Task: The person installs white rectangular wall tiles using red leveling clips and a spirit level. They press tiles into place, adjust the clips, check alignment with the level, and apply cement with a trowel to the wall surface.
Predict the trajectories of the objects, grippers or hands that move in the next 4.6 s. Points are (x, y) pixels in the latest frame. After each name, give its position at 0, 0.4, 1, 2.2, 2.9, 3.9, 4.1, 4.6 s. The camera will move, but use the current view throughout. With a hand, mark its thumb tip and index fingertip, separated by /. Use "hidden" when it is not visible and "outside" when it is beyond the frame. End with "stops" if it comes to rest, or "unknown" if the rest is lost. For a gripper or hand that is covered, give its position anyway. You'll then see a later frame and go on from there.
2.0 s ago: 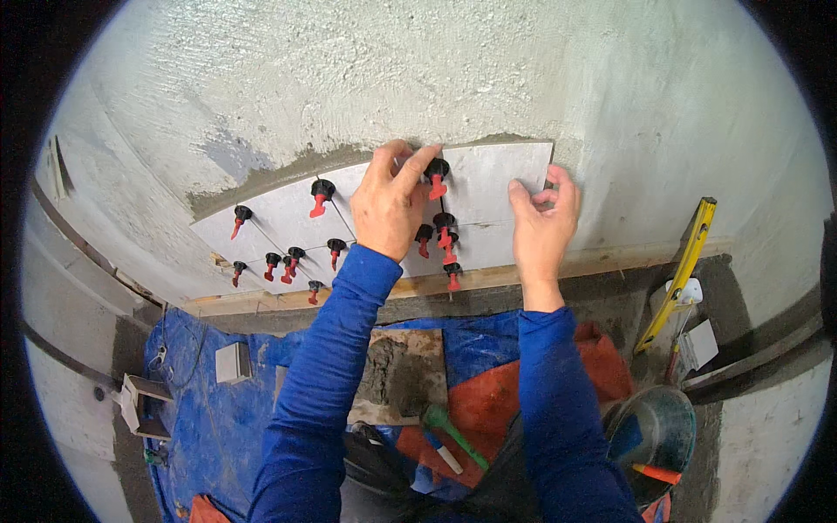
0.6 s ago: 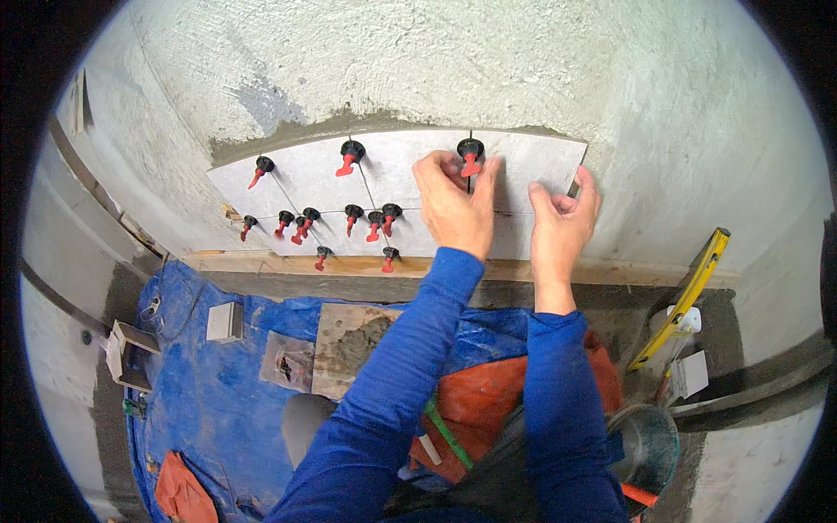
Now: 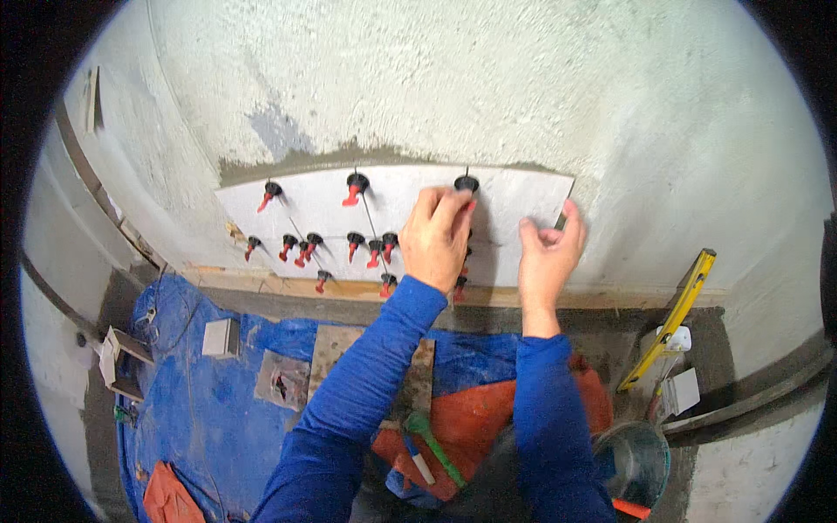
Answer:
left hand: (468, 207)/(463, 194) (461, 214)/(463, 204) (449, 190)/(462, 212) (462, 186)/(457, 203) (464, 192)/(445, 210) (431, 258)/(429, 269) (443, 235)/(434, 243) (459, 229)/(439, 243)
right hand: (524, 225)/(568, 203) (521, 232)/(564, 206) (513, 232)/(563, 206) (466, 215)/(518, 196) (462, 219)/(517, 203) (501, 227)/(546, 205) (497, 232)/(540, 207) (511, 241)/(548, 222)

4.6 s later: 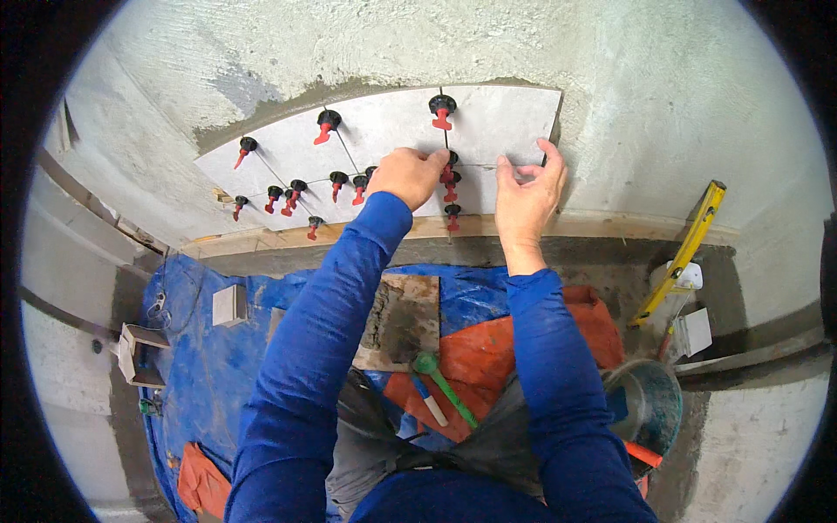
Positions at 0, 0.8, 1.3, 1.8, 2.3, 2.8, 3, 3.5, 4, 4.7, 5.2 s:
left hand: (446, 156)/(427, 173) (449, 157)/(431, 175) (450, 159)/(426, 173) (436, 148)/(417, 162) (420, 112)/(432, 135) (434, 101)/(439, 125) (439, 101)/(432, 128) (440, 115)/(422, 130) (435, 115)/(408, 121) (440, 124)/(464, 136) (455, 124)/(467, 138)
right hand: (502, 164)/(540, 142) (439, 171)/(440, 185) (440, 175)/(441, 182) (441, 176)/(451, 186) (513, 143)/(554, 129) (459, 130)/(516, 122) (443, 132)/(502, 118) (429, 133)/(449, 138) (425, 130)/(417, 142) (461, 109)/(457, 132) (451, 109)/(472, 133)

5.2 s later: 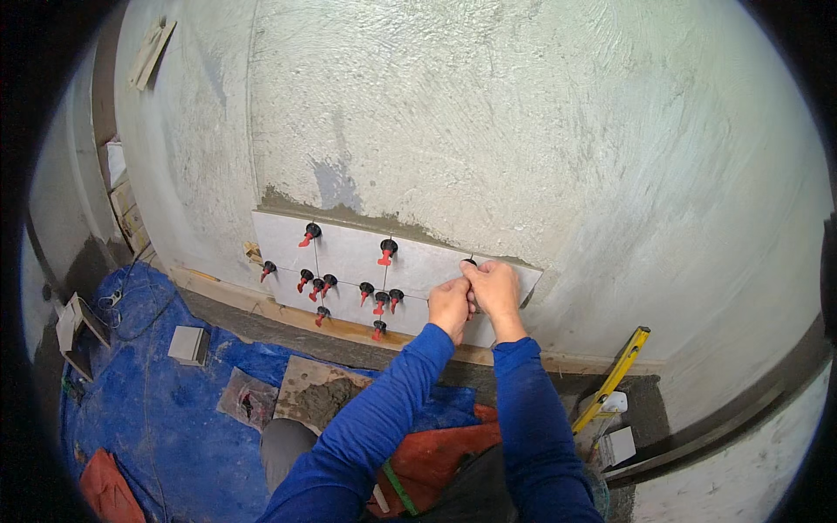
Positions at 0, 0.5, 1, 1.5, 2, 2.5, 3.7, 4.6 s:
left hand: (467, 277)/(473, 289) (463, 278)/(470, 287) (462, 277)/(471, 284) (459, 279)/(466, 288) (452, 258)/(475, 251) (452, 257)/(467, 249) (449, 255)/(465, 248) (367, 354)/(378, 339)
right hand: (466, 264)/(473, 284) (465, 263)/(475, 285) (465, 262)/(472, 283) (465, 262)/(469, 282) (460, 263)/(463, 280) (460, 262)/(465, 281) (481, 288)/(486, 251) (582, 474)/(584, 477)

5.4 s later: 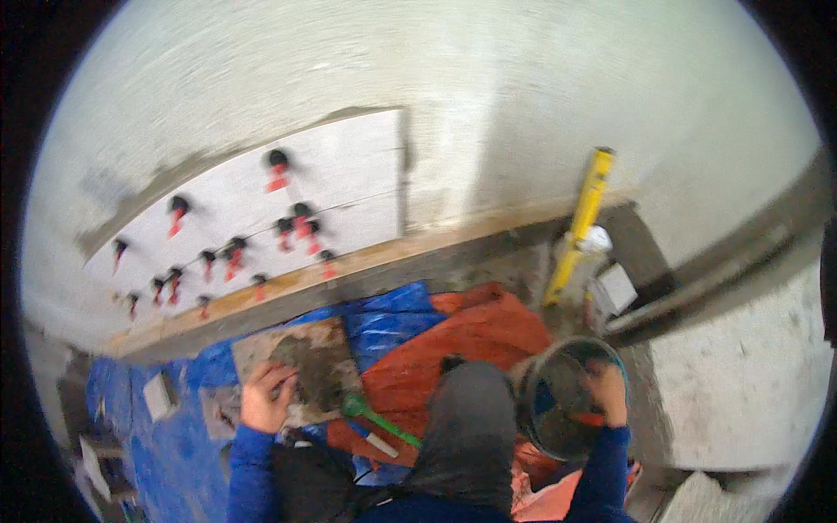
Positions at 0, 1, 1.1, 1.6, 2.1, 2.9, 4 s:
yellow spirit level: (582, 225) (652, 101) (440, 9) (150, 164) (202, 152) (179, 165) (196, 153)
left hand: (292, 381)/(291, 373) (305, 368)/(301, 359) (315, 342)/(311, 332) (309, 346)/(299, 331) (288, 366)/(278, 351) (284, 367)/(273, 350) (344, 396)/(335, 371)
right hand: (584, 375)/(590, 362) (601, 164)/(635, 137) (464, 116)/(496, 24) (152, 190)/(96, 188) (159, 191)/(109, 187) (217, 136)/(200, 90) (386, 326)/(376, 300)

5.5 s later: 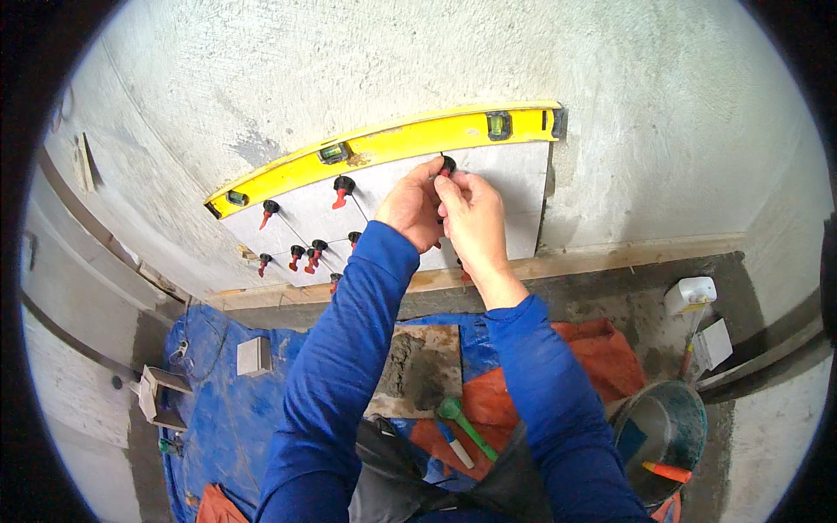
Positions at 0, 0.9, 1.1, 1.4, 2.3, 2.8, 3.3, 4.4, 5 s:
left hand: (435, 157)/(451, 170) (432, 162)/(449, 176) (428, 162)/(444, 178) (420, 158)/(438, 177) (374, 291)/(396, 296) (354, 324)/(370, 327) (353, 327)/(370, 330) (353, 335)/(370, 336) (349, 338)/(365, 340)
right hand: (439, 178)/(444, 182) (458, 173)/(548, 164) (456, 173)/(543, 165) (450, 167)/(543, 162) (512, 201)/(523, 211) (511, 197)/(525, 214) (514, 195)/(523, 212) stops

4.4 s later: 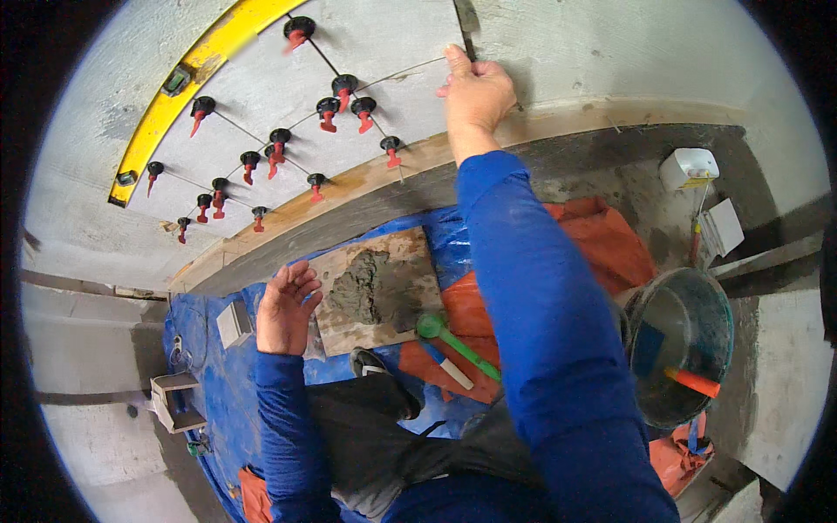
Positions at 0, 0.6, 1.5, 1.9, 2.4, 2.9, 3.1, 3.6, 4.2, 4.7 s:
red and black leveling clip: (344, 90) (344, 90) (344, 90) (353, 106) (344, 94) (342, 93) (343, 91) (342, 89) (343, 90) hidden
left hand: (278, 272)/(303, 267) (277, 277)/(300, 273) (325, 92)/(321, 122) (343, 95)/(329, 115) (347, 92)/(323, 118) (343, 92)/(320, 111) (345, 91)/(321, 108) (344, 93)/(322, 100) (342, 96)/(323, 100) (283, 42)/(303, 59)
right hand: (445, 48)/(455, 73) (443, 50)/(456, 76) (369, 78)/(392, 92) (333, 113)/(349, 118) (332, 120)/(338, 123) (327, 118)/(337, 120) (327, 117)/(337, 118) (329, 118)/(338, 119) (325, 117)/(338, 118) (295, 57)/(315, 78)

